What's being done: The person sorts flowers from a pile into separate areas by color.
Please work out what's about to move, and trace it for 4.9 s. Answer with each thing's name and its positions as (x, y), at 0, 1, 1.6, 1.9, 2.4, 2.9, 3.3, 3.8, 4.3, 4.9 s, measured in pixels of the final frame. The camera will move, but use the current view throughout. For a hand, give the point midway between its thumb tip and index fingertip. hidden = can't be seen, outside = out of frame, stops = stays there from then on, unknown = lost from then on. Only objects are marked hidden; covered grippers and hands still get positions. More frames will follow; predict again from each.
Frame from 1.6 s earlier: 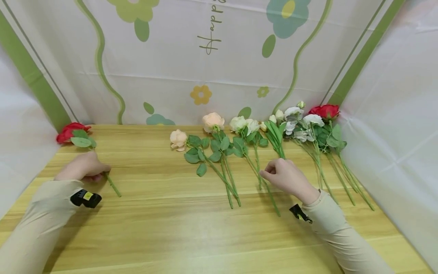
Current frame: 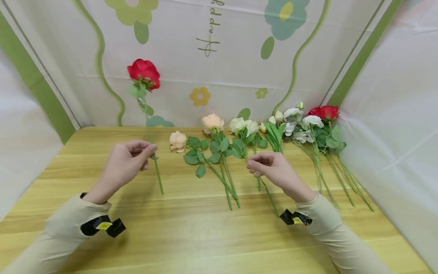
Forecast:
red rose with green stem: (144, 97) (217, 106) (219, 112) (219, 112) (226, 108) (286, 105) (331, 102) (343, 113) (340, 120) (338, 123)
left hand: (155, 149) (218, 172) (222, 180) (223, 181) (218, 176) (176, 166) (160, 164) (163, 168) (163, 173) (164, 176)
right hand: (248, 162) (217, 151) (215, 161) (216, 161) (229, 156) (284, 146) (333, 134) (349, 139) (349, 145) (349, 143)

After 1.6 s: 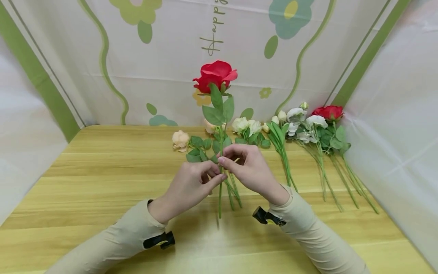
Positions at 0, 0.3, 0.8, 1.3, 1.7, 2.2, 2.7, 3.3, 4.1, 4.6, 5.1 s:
red rose with green stem: (220, 111) (221, 112) (229, 109) (290, 106) (335, 103) (348, 114) (345, 121) (343, 124) (336, 131) (349, 123) hidden
left hand: (224, 180) (225, 181) (219, 175) (178, 165) (162, 163) (164, 167) (164, 172) (166, 175) stops
right hand: (217, 161) (218, 160) (231, 156) (287, 146) (337, 135) (353, 139) (354, 146) (353, 144) (348, 144) (353, 134) unknown

